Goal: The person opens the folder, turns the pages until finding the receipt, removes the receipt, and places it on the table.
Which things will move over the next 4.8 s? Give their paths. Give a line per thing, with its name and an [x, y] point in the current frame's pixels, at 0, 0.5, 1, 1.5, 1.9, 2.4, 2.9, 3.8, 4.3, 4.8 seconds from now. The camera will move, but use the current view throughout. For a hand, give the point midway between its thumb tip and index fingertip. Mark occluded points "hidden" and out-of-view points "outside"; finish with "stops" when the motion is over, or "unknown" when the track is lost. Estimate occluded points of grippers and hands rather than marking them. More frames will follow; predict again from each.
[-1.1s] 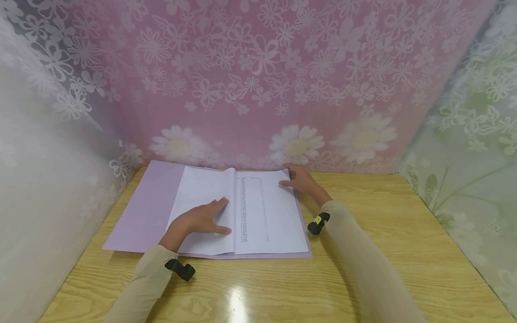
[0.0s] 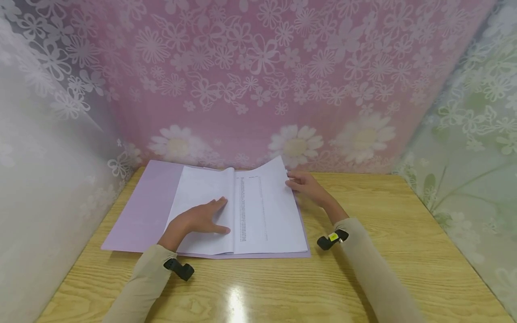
white printed page: [267, 210] [266, 208] [263, 208] [256, 202] [247, 201] [245, 201] [243, 202] [231, 205] [224, 204] [219, 205]
right hand: [291, 178] [289, 187] [275, 196] [266, 202] [262, 205] [260, 206] [259, 206] [257, 205] [255, 205] [260, 199]

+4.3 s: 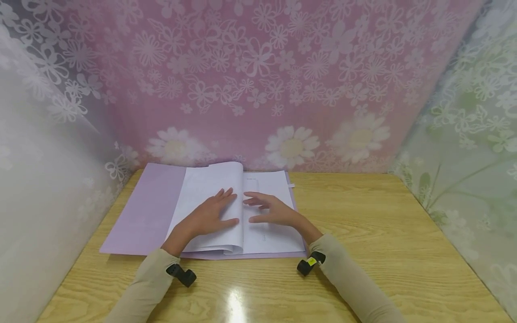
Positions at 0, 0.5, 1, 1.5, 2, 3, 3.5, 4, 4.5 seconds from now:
white printed page: [221, 205] [217, 206] [213, 208] [207, 209] [204, 209] stops
left hand: [243, 206] [240, 206] [238, 208] [232, 211] [230, 213] unknown
right hand: [252, 206] [258, 200] [273, 186] [285, 180] [289, 180] [288, 181] [288, 179] stops

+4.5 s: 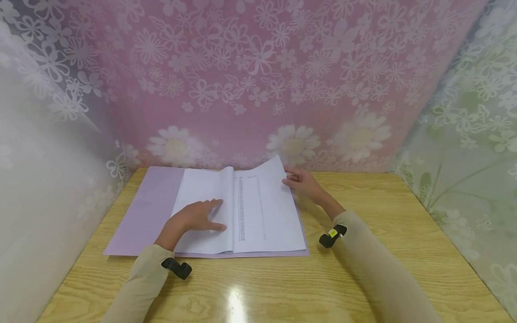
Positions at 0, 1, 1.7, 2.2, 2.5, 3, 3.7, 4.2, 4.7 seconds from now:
white printed page: [265, 208] [263, 207] [255, 203] [248, 201] [245, 201] [245, 201] [238, 203] [229, 205] [224, 206]
right hand: [288, 175] [281, 194] [267, 199] [260, 201] [259, 200] [259, 201] [256, 204] stops

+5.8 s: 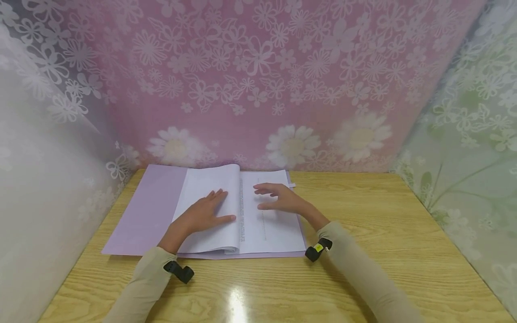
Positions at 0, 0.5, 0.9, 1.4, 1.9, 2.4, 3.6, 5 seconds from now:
right hand: [261, 197] [272, 190] [277, 188] [283, 187] [287, 185] [289, 184] [289, 183] [290, 178]

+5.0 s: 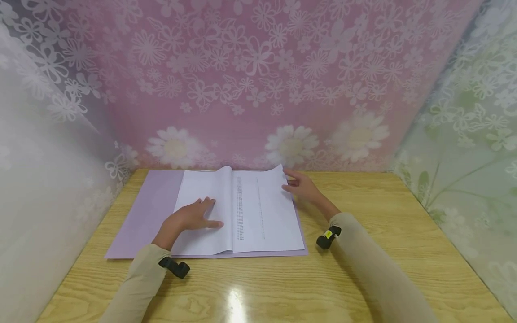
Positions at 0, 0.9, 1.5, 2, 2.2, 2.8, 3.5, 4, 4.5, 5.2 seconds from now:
right hand: [288, 178] [283, 180] [279, 185] [279, 184] [279, 184] [285, 179] [286, 176] [286, 177] [290, 174] [284, 184]

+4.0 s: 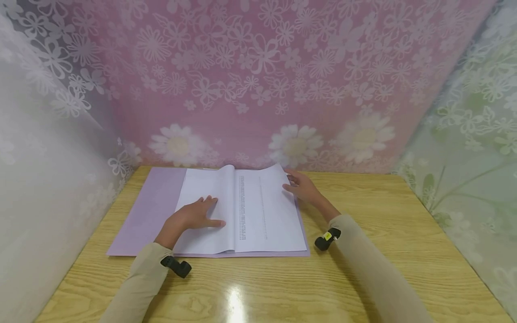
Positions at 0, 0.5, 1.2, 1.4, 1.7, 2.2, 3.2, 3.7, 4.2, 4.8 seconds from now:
white printed page: [267, 209] [267, 208] [266, 207] [265, 206] [264, 206] [259, 204] [245, 202] [237, 204] [223, 203] [215, 205]
right hand: [289, 177] [293, 175] [288, 184] [284, 187] [276, 196] [267, 200] [257, 205] [256, 203] [253, 207] [258, 203]

